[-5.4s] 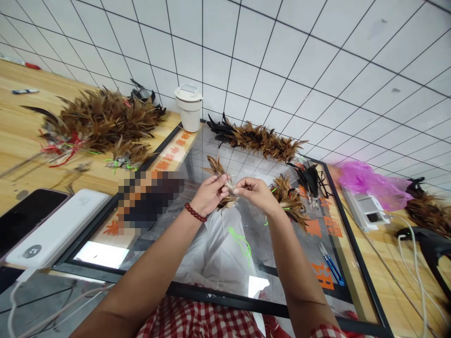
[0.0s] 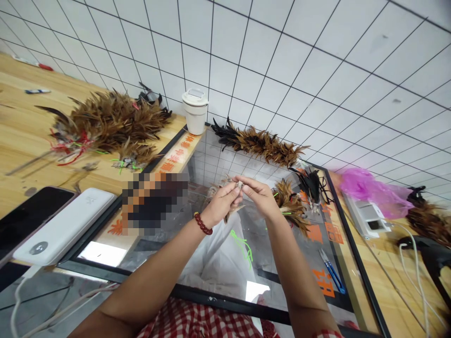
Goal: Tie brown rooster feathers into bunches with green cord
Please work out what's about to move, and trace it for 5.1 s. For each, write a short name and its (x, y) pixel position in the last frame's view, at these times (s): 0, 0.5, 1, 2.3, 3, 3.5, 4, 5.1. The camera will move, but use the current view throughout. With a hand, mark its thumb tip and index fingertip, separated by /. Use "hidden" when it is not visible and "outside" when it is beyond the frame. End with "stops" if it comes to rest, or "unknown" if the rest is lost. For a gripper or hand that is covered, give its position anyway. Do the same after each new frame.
bunch of brown rooster feathers: (230, 201) (231, 201) (207, 186) (228, 193) (230, 194) (230, 196) (229, 206) (225, 194)
left hand: (244, 188)/(240, 195) (245, 189)/(241, 198) (205, 163)/(206, 173) (235, 185)/(233, 196) (240, 183)/(237, 193) (241, 185)/(238, 194) (245, 191)/(240, 198) (231, 179)/(232, 187)
right hand: (243, 187)/(236, 178) (242, 185)/(241, 187) (241, 180)/(237, 172) (238, 185)/(237, 186) (245, 182)/(240, 177) (242, 183)/(238, 183) (242, 186)/(239, 187) (245, 192)/(237, 195)

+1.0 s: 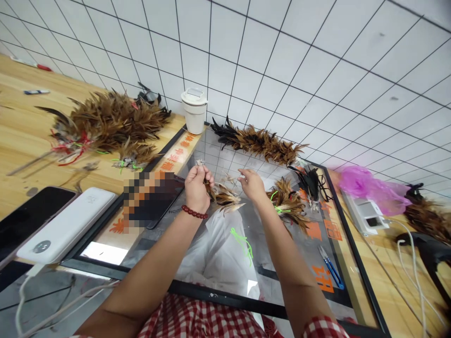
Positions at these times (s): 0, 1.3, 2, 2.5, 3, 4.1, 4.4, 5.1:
bunch of brown rooster feathers: (207, 185) (228, 192) (230, 193) (230, 195) (230, 204) (225, 193) (231, 194) (231, 193)
left hand: (205, 162)/(206, 172) (235, 184)/(233, 195) (240, 182)/(237, 191) (241, 183)/(238, 192) (245, 189)/(240, 197) (231, 178)/(232, 186) (239, 185)/(239, 194) (241, 183)/(241, 192)
right hand: (241, 179)/(237, 172) (238, 184)/(237, 184) (245, 180)/(240, 175) (242, 182)/(238, 182) (242, 185)/(239, 186) (245, 191)/(237, 194) (243, 187)/(239, 179) (243, 186)/(246, 181)

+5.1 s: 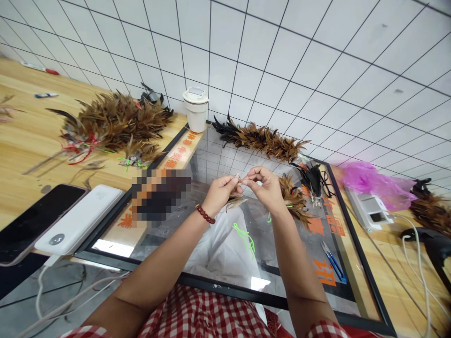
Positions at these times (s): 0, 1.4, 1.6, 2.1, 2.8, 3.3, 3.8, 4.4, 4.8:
bunch of brown rooster feathers: (232, 189) (220, 180) (216, 178) (228, 188) (232, 196) stops
left hand: (242, 178)/(242, 187) (224, 169)/(226, 176) (221, 166)/(223, 173) (235, 178)/(239, 181) (243, 180)/(241, 187) (246, 183)/(245, 190) (244, 183)/(245, 189) (240, 178)/(239, 187) (243, 179)/(241, 187)
right hand: (244, 181)/(247, 176) (239, 199)/(236, 196) (247, 192)/(242, 194) (254, 188)/(248, 192) (251, 183)/(248, 180) (248, 183)/(246, 184) (247, 177)/(246, 178) (250, 181)/(251, 181) (243, 178)/(243, 176)

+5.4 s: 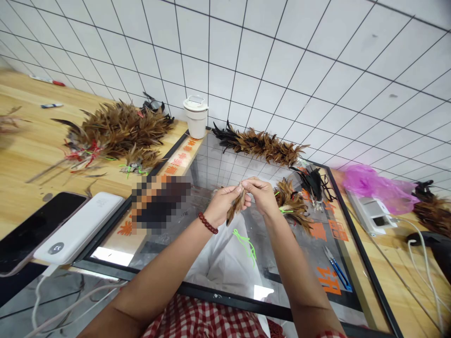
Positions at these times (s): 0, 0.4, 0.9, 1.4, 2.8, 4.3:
neon green cord: (245, 241) (245, 241) (245, 241) (245, 241) (245, 241) (247, 198)
right hand: (243, 184)/(241, 184) (247, 183)/(237, 183) (246, 185)/(239, 178) (244, 195)/(235, 180) (245, 185)/(247, 189) (254, 186)/(256, 187)

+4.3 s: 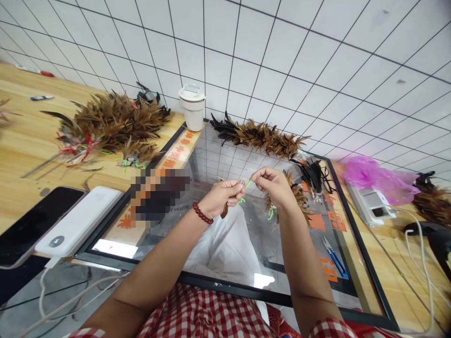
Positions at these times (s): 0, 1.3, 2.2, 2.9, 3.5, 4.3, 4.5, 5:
bunch of brown rooster feathers: (230, 199) (232, 195) (233, 188) (231, 190) (231, 192) (231, 195) (231, 187) (233, 193)
neon green cord: (245, 191) (242, 186) (237, 197) (238, 196) (253, 193) (238, 186) (231, 178) (231, 179)
left hand: (247, 186)/(242, 194) (247, 183)/(246, 192) (241, 181)/(240, 190) (244, 183)/(244, 191) (251, 196)/(250, 206) (239, 175)/(240, 184) (236, 173)/(236, 183) (240, 179)/(241, 184)
right hand: (252, 179)/(254, 179) (248, 185)/(245, 179) (242, 190)/(236, 174) (246, 180)/(243, 178) (252, 186)/(248, 191) (248, 182)/(245, 170) (235, 187)/(232, 181) (250, 174)/(251, 179)

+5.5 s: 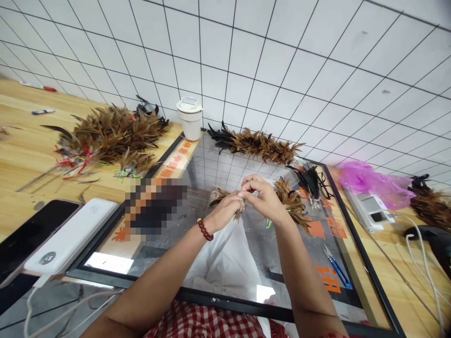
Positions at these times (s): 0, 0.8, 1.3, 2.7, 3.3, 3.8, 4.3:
bunch of brown rooster feathers: (231, 204) (229, 202) (231, 201) (231, 197) (226, 197) (229, 195) (223, 190)
neon green cord: (239, 201) (234, 189) (236, 192) (234, 186) (230, 190) (232, 186) (228, 180)
left hand: (242, 202)/(242, 208) (235, 188)/(239, 200) (237, 189)/(240, 196) (228, 186)/(234, 181) (218, 174)/(216, 180) (224, 182)/(224, 184) (224, 178)/(224, 181)
right hand: (239, 193)/(241, 198) (242, 192)/(242, 194) (245, 189)/(238, 191) (236, 183)/(236, 186) (237, 194)/(236, 196) (238, 184)/(240, 186) (237, 190)/(240, 197)

